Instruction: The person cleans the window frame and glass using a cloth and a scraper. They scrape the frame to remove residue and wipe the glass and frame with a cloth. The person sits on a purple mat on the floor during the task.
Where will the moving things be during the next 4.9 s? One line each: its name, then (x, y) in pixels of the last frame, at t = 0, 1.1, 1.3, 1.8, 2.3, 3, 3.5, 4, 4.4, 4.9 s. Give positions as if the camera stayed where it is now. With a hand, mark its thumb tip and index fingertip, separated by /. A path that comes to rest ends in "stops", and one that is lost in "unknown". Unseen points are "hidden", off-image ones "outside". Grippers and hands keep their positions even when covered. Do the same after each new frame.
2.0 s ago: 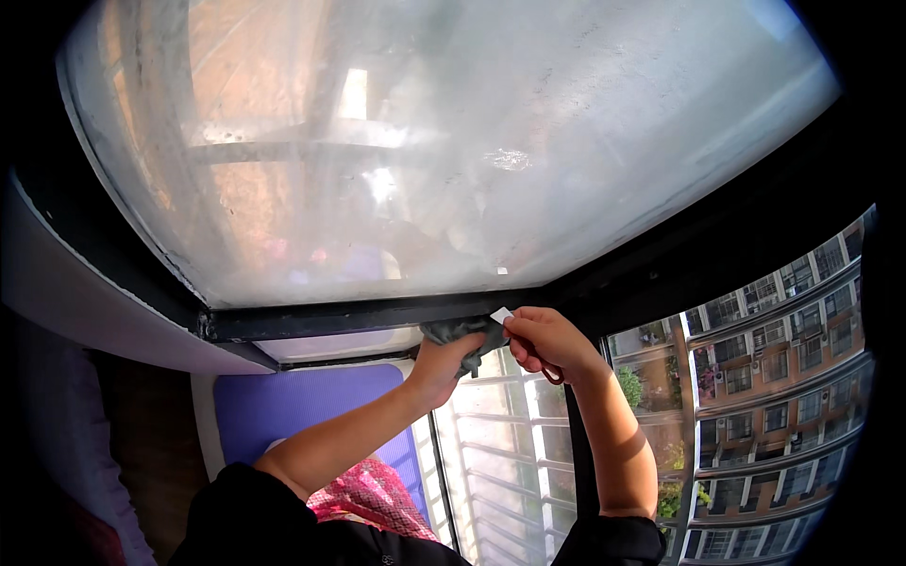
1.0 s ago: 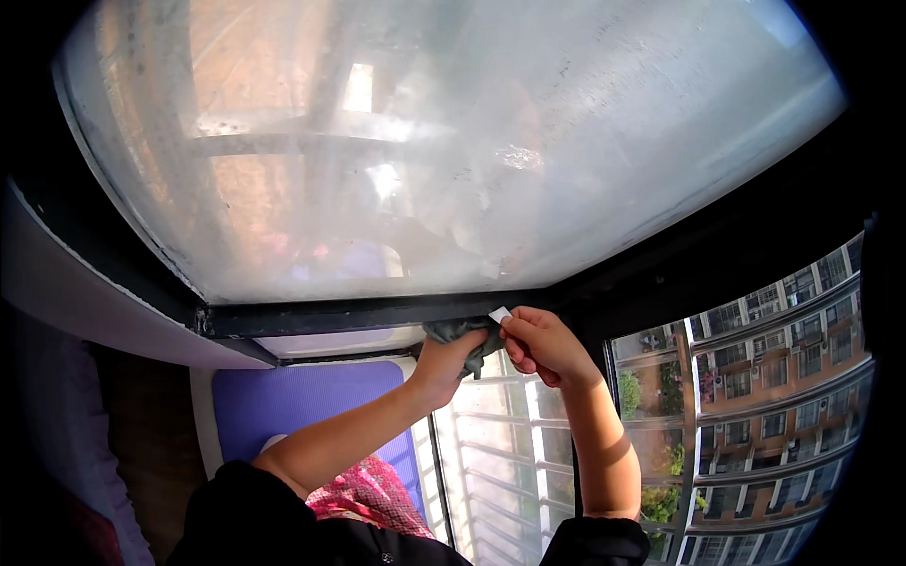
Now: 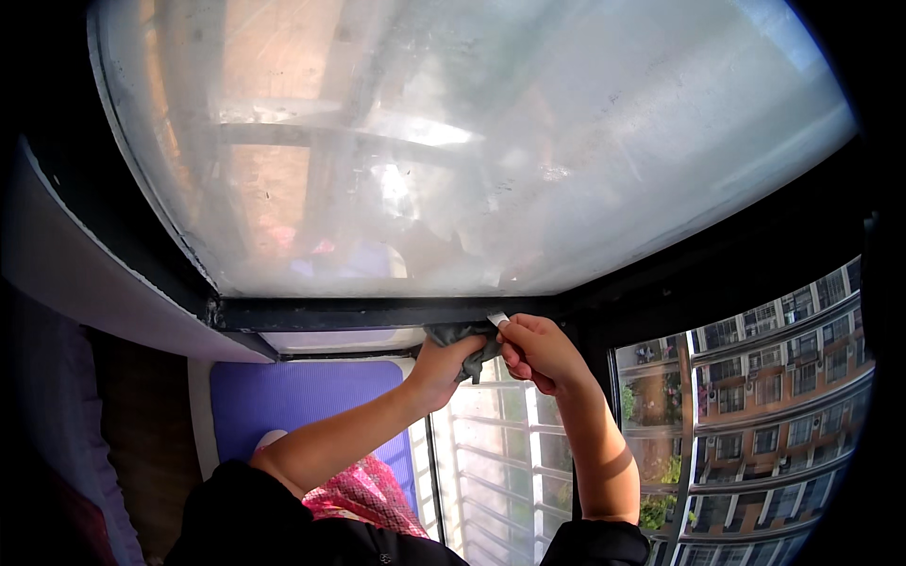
gray-green cloth: (464, 340) (439, 340) (427, 339) (420, 342) (426, 342) (424, 342) (399, 345) (380, 343) (373, 345) (369, 344)
small metal scraper with loop handle: (510, 335) (485, 332) (476, 342) (475, 337) (479, 336) (475, 338) (444, 349) (425, 344) (413, 343) (408, 340)
left hand: (482, 337)/(488, 325) (461, 337)/(468, 328) (449, 338)/(454, 327) (437, 340)/(445, 325) (435, 342)/(441, 320) (438, 342)/(443, 321) (422, 343)/(427, 336) (408, 346)/(412, 333) (406, 346)/(408, 341) (404, 344)/(400, 345)
right hand: (503, 324)/(504, 341) (481, 317)/(476, 336) (472, 327)/(465, 346) (468, 321)/(461, 343) (463, 317)/(471, 345) (456, 318)/(469, 347) (435, 327)/(432, 353) (419, 330)/(413, 351) (412, 328)/(407, 350) (405, 321)/(395, 342)

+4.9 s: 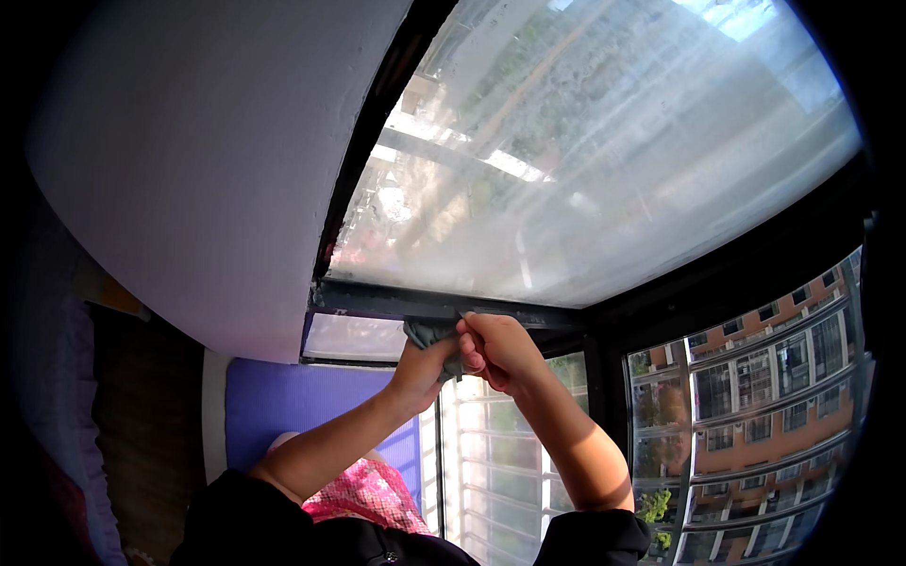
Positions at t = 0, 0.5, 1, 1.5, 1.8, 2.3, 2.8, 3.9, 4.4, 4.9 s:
right hand: (470, 316)/(461, 333) (477, 324)/(469, 344) (469, 321)/(461, 341) (466, 320)/(458, 339) (480, 318)/(472, 334) (482, 324)/(480, 342) (481, 323)/(476, 340) (471, 323)/(460, 342) (461, 314)/(451, 331) (460, 312)/(449, 330)

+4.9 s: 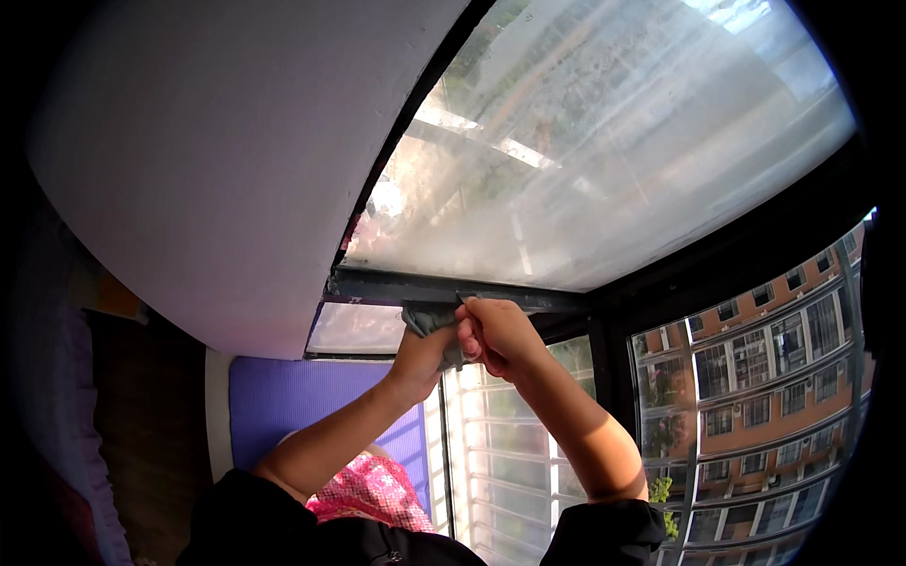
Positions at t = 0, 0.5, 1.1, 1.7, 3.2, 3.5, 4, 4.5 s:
gray-green cloth: (433, 323) (449, 327) (450, 323) (452, 325) (503, 326) stops
small metal scraper with loop handle: (470, 314) (509, 326) (504, 317) (508, 325) (550, 325) (548, 321) (550, 323) (546, 330)
left hand: (464, 325)/(464, 320) (464, 325)/(465, 303) (466, 322)/(463, 302) (470, 324)/(471, 304) (515, 325)/(519, 309) (517, 323)/(521, 309) (518, 324)/(522, 310) (523, 325)/(528, 317)
right hand: (469, 298)/(458, 315) (498, 303)/(493, 321) (490, 301)/(494, 320) (493, 307)/(496, 324) (544, 317)/(539, 327) stops

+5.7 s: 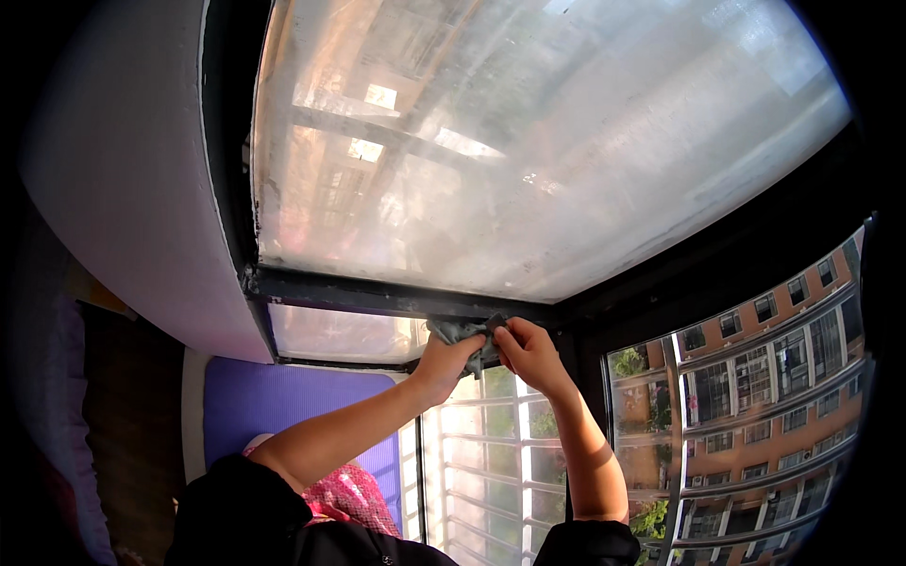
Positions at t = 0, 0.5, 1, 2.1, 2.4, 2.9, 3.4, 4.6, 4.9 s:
gray-green cloth: (466, 337) (471, 338) (471, 338) (467, 336) (464, 334) (471, 345) (441, 368) (395, 380) (428, 384)
small metal scraper with loop handle: (508, 337) (530, 338) (528, 333) (517, 344) (510, 342) (499, 383) (503, 376) (427, 391) (437, 413)
left hand: (482, 337)/(482, 322) (481, 338)/(480, 318) (481, 338)/(479, 318) (484, 337)/(489, 323) (483, 338)/(488, 326) (475, 342)/(482, 334) (441, 359)/(451, 359) (400, 383)/(416, 357) (417, 352)/(443, 373)
right hand: (495, 329)/(498, 344) (523, 321)/(521, 338) (518, 318)/(521, 335) (503, 320)/(502, 335) (499, 317)/(499, 335) (493, 353)/(496, 358) (476, 378)/(492, 368) (393, 408)/(396, 386) (415, 387)/(411, 374)

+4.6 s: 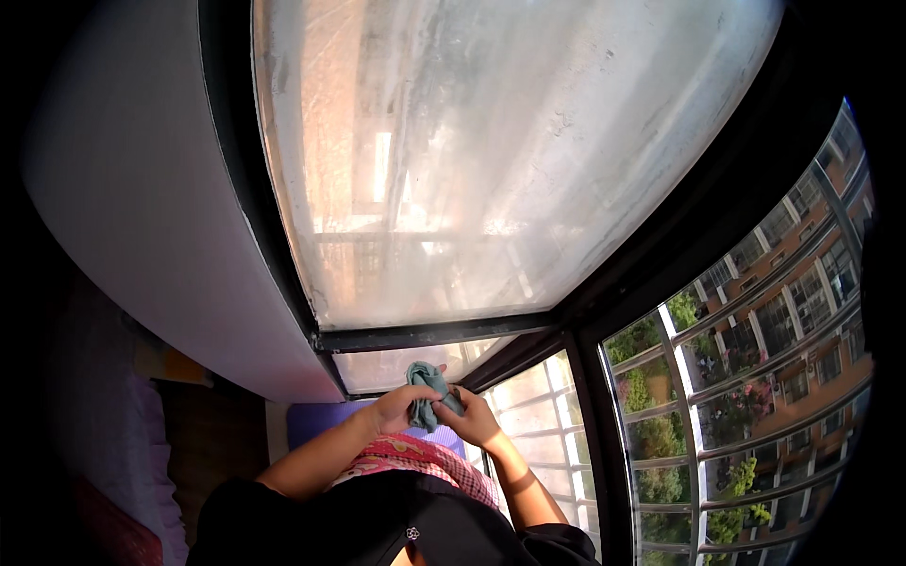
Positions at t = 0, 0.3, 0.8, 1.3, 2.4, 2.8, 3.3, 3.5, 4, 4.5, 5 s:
gray-green cloth: (432, 392) (455, 390) (475, 403) (527, 331) (400, 341) (323, 346) (328, 346) (392, 340) (546, 327) (407, 341) (320, 353)
small metal scraper with loop handle: (457, 396) (468, 412) (495, 387) (520, 361) hidden hidden (394, 372) (453, 368) (425, 369) (399, 369) (373, 351)
left hand: (434, 393)/(448, 373) (439, 368)/(464, 380) (451, 387)/(456, 380) (460, 344)/(478, 346) (399, 362)/(419, 362) (384, 376)/(402, 379) (388, 382)/(397, 380) (381, 376)/(394, 374) (387, 374)/(397, 374) (377, 383)/(387, 381) (362, 393)/(372, 389)
right hand: (432, 412)/(435, 396) (447, 394)/(444, 385) (484, 390)/(460, 390) (530, 349)/(537, 325) (397, 361)/(405, 340) (328, 364)/(328, 343) (346, 366)/(334, 344) (399, 362)/(390, 342) (542, 339)/(546, 323) (410, 363)/(410, 338) (325, 356)/(324, 337)

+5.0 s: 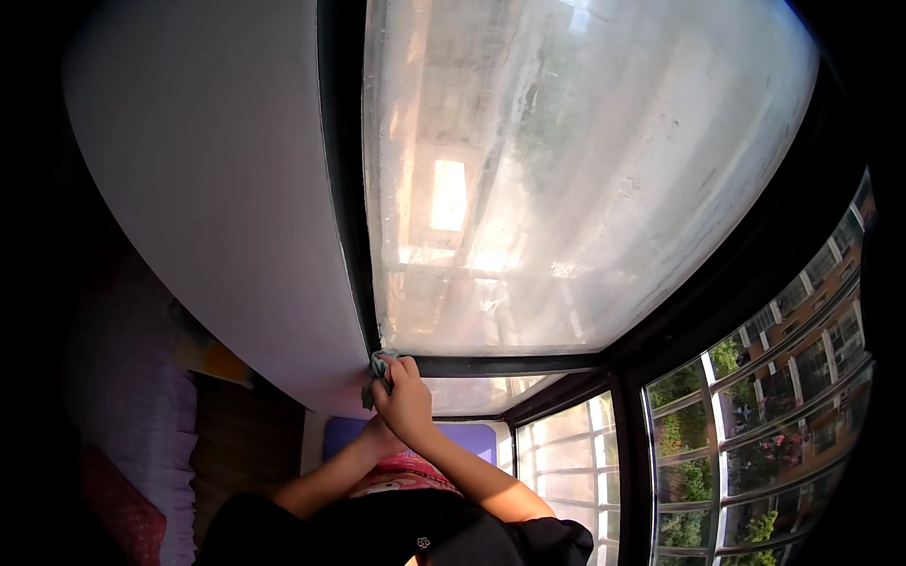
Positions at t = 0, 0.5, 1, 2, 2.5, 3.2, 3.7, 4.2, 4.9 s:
gray-green cloth: (379, 372) (368, 350) (321, 136) (417, 388) (409, 433) (458, 461) (474, 448) (439, 470) (434, 499)
small metal scraper with loop handle: (433, 376) (405, 347) (414, 59) (450, 394) (464, 415) (481, 439) (490, 460) hidden hidden
left hand: (411, 415)/(421, 412) (377, 413)/(386, 413) (354, 398)/(359, 398) (364, 409)/(375, 413) (383, 441)/(384, 438) (447, 439)/(451, 412) (462, 446)/(462, 420) (430, 472)/(429, 461) (358, 474)/(359, 467)
right hand: (384, 376)/(386, 358) (378, 326)/(374, 324) (363, 62)/(368, 106) (419, 369)/(414, 359) (410, 419)/(409, 405) (458, 443)/(449, 443) (488, 427)/(479, 423) (434, 462)/(433, 457) (439, 494)/(436, 491)

